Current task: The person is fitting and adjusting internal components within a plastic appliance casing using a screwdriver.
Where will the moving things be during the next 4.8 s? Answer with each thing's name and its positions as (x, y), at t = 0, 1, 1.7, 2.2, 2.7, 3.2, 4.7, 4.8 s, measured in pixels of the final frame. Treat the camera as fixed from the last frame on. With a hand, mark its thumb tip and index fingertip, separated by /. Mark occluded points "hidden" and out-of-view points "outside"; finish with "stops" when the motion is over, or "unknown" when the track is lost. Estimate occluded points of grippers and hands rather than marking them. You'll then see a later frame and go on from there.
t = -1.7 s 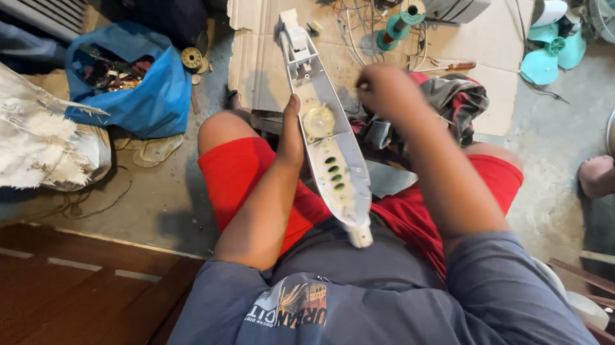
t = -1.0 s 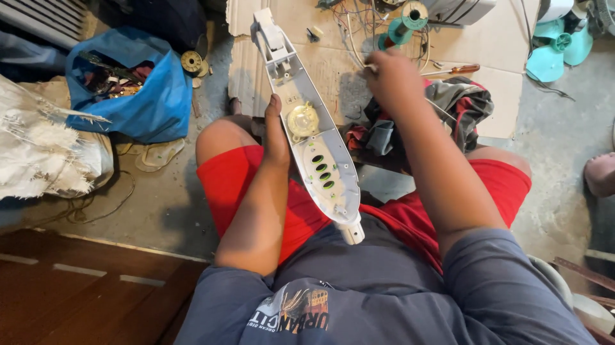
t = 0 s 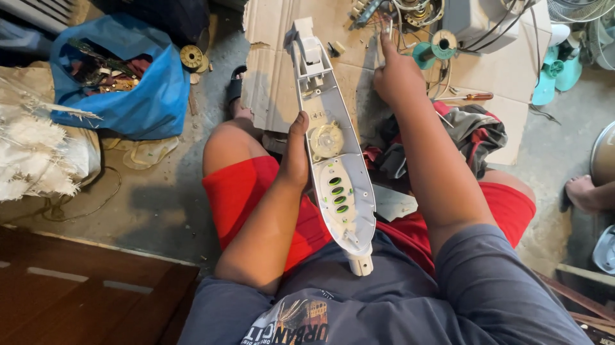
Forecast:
white plastic fan casing: (332, 153) (318, 143) (313, 142) (312, 137) (321, 142) (357, 156) stops
long screwdriver with clear and red handle: (443, 118) (430, 93) (462, 89) (458, 108) (452, 132) (445, 161) (405, 164) (402, 164)
round translucent plastic cover: (326, 140) (312, 133) (306, 129) (304, 127) (317, 131) (348, 140) stops
left hand: (298, 118)/(319, 106) (276, 120)/(292, 107) (270, 107)/(289, 93) (270, 102)/(308, 90) (285, 111)/(321, 97) (325, 115)/(363, 117) (326, 122)/(347, 127) (325, 120)/(351, 117)
right hand: (386, 73)/(386, 32) (361, 82)/(363, 78) (405, 91)/(403, 84) (521, 87)/(524, 69) (476, 83)/(495, 85) (545, 196)/(516, 182) (473, 195)/(500, 171) (486, 195)/(500, 183)

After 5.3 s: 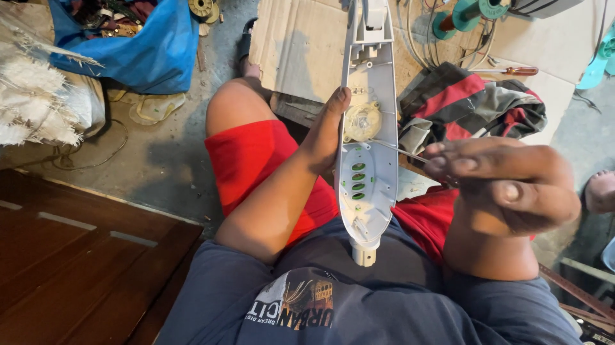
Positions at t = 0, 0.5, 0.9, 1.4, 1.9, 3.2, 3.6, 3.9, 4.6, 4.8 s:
long screwdriver with clear and red handle: (419, 157) (438, 161) (457, 146) (464, 149) (512, 162) hidden (488, 126) (468, 121) (473, 118) (467, 127)
round translucent plastic cover: (362, 122) (365, 123) (365, 122) (365, 121) (367, 122) (392, 115) (396, 88) (398, 74) stops
left hand: (342, 93)/(370, 91) (347, 93)/(374, 103) (344, 91)/(370, 97) (344, 92)/(370, 97) (348, 91)/(376, 89) (342, 90)/(371, 90) (336, 86)/(364, 80) stops
right hand: (491, 198)/(493, 190) (522, 185)/(503, 158) (498, 135)/(561, 145) (551, 187)/(600, 166) (393, 154)/(388, 134) (413, 145)/(413, 129) (407, 93)/(413, 86) (401, 88)/(406, 89) (396, 94)/(406, 89) (391, 90)/(398, 84)

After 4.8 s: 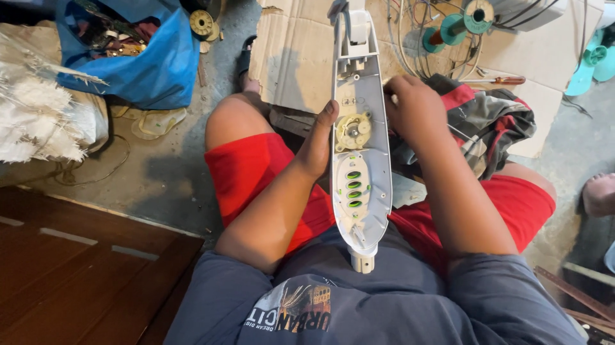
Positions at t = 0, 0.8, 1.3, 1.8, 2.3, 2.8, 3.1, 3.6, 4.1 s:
long screwdriver with clear and red handle: (457, 133) (467, 119) (478, 102) (472, 101) (471, 96) (472, 97) (474, 96) (476, 94) (477, 91)
left hand: (326, 98)/(355, 90) (340, 102)/(359, 91) (339, 101)/(364, 107) (339, 101)/(364, 110) (341, 103)/(367, 106) (340, 103)/(367, 105) stops
right hand: (383, 100)/(391, 94) (391, 94)/(387, 83) (360, 130)/(357, 118) (374, 130)/(353, 116) (364, 129)/(360, 118) (364, 127)/(365, 120) (365, 128)/(364, 119) (363, 124)/(362, 119) (372, 126)/(360, 119)

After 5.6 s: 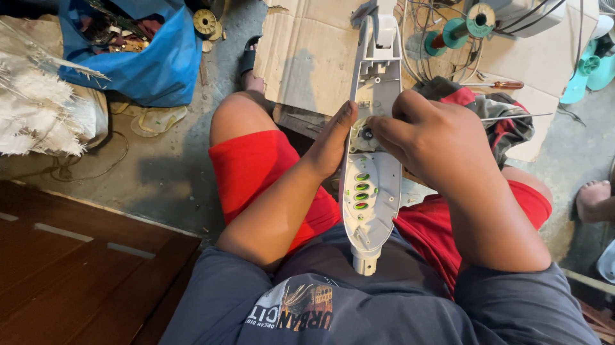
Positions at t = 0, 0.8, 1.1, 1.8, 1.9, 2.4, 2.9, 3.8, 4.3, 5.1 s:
white plastic fan casing: (373, 150) (373, 153) (373, 150) (372, 149) (372, 149) (373, 148) (371, 146) (363, 160) stops
long screwdriver with clear and red handle: (502, 118) (490, 102) hidden hidden hidden hidden hidden hidden hidden hidden
left hand: (349, 106)/(379, 108) (351, 107)/(376, 113) (349, 105)/(376, 111) (347, 105)/(379, 106) (349, 105)/(379, 105) (350, 106)/(375, 117) (346, 85)/(386, 90) (359, 86)/(383, 82) (359, 85)/(390, 90) (362, 85)/(394, 91)
right hand: (385, 129)/(380, 122) (379, 131)/(374, 117) (389, 126)/(387, 111) (392, 128)/(390, 112) (390, 128)/(385, 114) (392, 131)/(383, 119) (391, 104)/(386, 96) (387, 119)/(381, 107) (383, 119)/(379, 109) (378, 119)/(382, 110)

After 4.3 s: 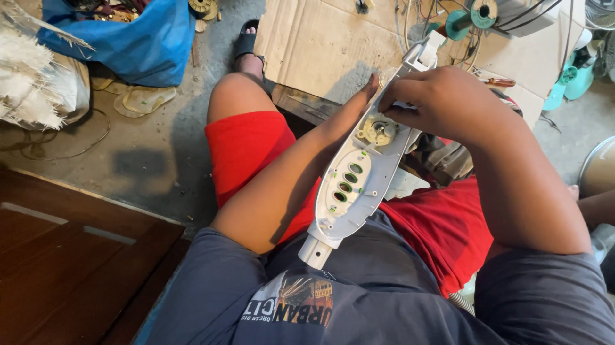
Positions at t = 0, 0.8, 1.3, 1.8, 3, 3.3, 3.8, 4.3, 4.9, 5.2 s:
white plastic fan casing: (370, 156) (370, 156) (370, 157) (369, 159) (381, 141) stops
long screwdriver with clear and red handle: hidden hidden hidden hidden hidden (505, 88) (491, 90) stops
left hand: (372, 78)/(400, 86) (375, 78)/(404, 88) (374, 69)/(393, 87) (374, 72)/(401, 96) (357, 79)/(390, 75) stops
right hand: (395, 114)/(392, 104) (390, 114)/(395, 104) (385, 120)/(390, 120) (384, 124)/(390, 120) (401, 109)/(400, 97) (403, 101)/(405, 88) (391, 105)/(392, 98) stops

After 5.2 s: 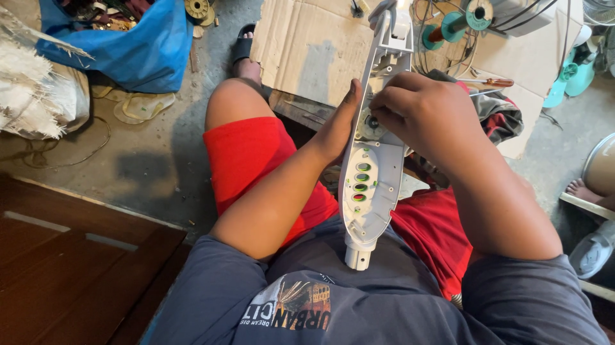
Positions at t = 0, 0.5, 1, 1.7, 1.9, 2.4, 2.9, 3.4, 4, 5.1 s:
left hand: (352, 85)/(383, 79) (352, 84)/(387, 81) (352, 85)/(384, 82) (356, 77)/(391, 93) (354, 77)/(388, 94) (360, 72)/(386, 99) (363, 76)/(390, 95) (364, 75)/(388, 85) stops
right hand: (382, 112)/(382, 103) (383, 114)/(381, 105) (387, 115)/(383, 106) (381, 112)/(386, 108) (382, 112)/(387, 108) (377, 116)/(381, 111) (379, 115)/(380, 113) (382, 115)/(378, 114) (382, 117)/(379, 117) (384, 116)/(384, 118)

